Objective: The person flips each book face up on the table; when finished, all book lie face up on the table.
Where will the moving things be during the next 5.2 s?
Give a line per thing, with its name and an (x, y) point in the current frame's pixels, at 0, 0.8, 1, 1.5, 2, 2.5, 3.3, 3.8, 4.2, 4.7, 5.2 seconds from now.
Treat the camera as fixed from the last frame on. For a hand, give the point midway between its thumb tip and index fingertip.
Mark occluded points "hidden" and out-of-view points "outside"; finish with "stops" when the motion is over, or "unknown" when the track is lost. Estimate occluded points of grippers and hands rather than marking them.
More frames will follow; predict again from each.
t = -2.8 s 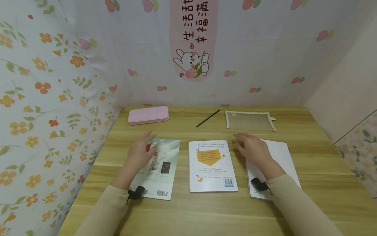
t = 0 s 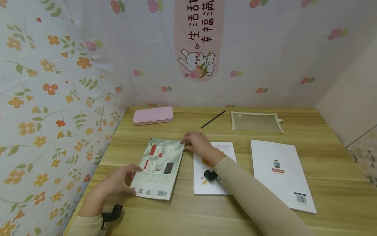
pale green and white magazine: (159, 167) (157, 150) (156, 147) (152, 137) (151, 141) (154, 158) (157, 163) stops
left hand: (141, 183) (128, 173) (125, 167) (115, 152) (115, 152) (125, 168) (129, 173) (136, 151) (141, 151) (141, 152) (136, 157)
right hand: (184, 146) (185, 140) (184, 137) (186, 127) (184, 129) (180, 145) (183, 152) (185, 167) (185, 179) (185, 178) (187, 169)

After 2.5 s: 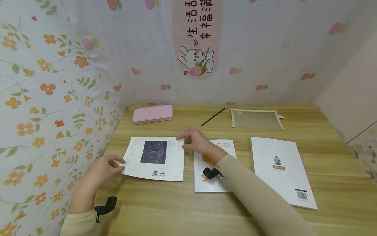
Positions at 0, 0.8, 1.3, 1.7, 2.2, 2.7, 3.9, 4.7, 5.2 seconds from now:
pale green and white magazine: (154, 157) (157, 162) stops
left hand: (125, 167) (129, 172) (136, 150) (141, 150) (140, 151) (136, 156) (132, 173) (141, 170) (157, 161)
right hand: (180, 143) (182, 151) (185, 165) (185, 177) (185, 176) (187, 167) (184, 150) (179, 146) (196, 146)

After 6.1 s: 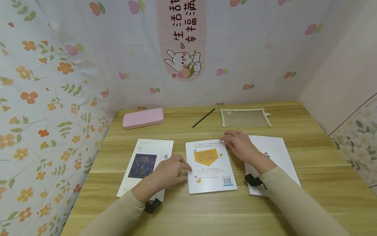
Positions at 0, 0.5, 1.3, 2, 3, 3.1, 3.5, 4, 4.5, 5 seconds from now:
white book with orange bear cover: (209, 165) (209, 165) (209, 164) (210, 165) (207, 156) (207, 153) (205, 148) (207, 147) (206, 155) (206, 166)
left hand: (191, 175) (194, 180) (194, 180) (194, 186) (184, 179) (183, 177) (182, 171) (181, 164) (184, 174) (187, 187)
right hand: (226, 142) (227, 145) (227, 147) (229, 148) (231, 138) (231, 136) (234, 127) (236, 125) (229, 136) (224, 149)

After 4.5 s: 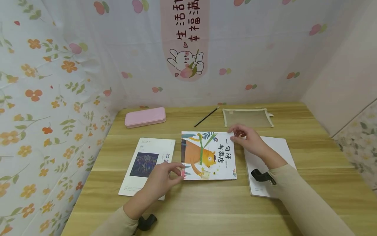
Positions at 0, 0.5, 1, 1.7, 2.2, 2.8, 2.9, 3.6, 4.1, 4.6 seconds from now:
white book with orange bear cover: (208, 155) (208, 166) stops
left hand: (186, 174) (189, 187) (185, 172) (186, 158) (186, 160) (184, 167) (183, 167) (184, 178) (190, 184) (192, 183)
right hand: (231, 136) (226, 149) (230, 158) (233, 176) (234, 175) (236, 166) (236, 163) (231, 152) (226, 145) (227, 146)

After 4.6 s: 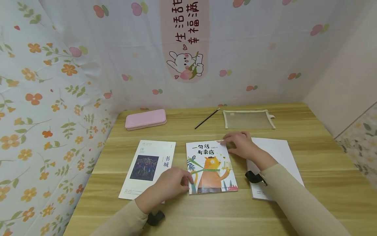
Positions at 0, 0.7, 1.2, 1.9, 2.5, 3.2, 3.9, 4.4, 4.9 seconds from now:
large book with garden cover and white back: (273, 168) (273, 168) (273, 168) (273, 168) (274, 168) (276, 167) (278, 162) (281, 157) (281, 152)
left hand: (192, 186) (214, 178) (240, 182) (259, 192) (258, 192) (254, 192) (251, 181) (252, 176) (254, 169)
right hand: (227, 148) (264, 143) (281, 144) (290, 148) (291, 149) (297, 151) (302, 149) (309, 140) (311, 129)

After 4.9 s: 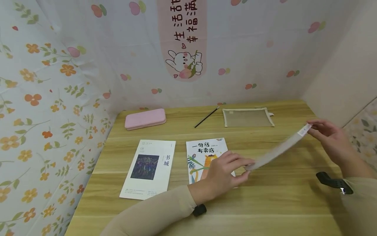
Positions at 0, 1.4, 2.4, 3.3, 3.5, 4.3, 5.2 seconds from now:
large book with garden cover and white back: (280, 149) (273, 159) stops
left hand: (254, 167) (251, 173) (244, 155) (239, 141) (242, 142) (241, 152) (240, 161)
right hand: (310, 127) (294, 142) (299, 155) (303, 172) (304, 173) (304, 170) (304, 159)

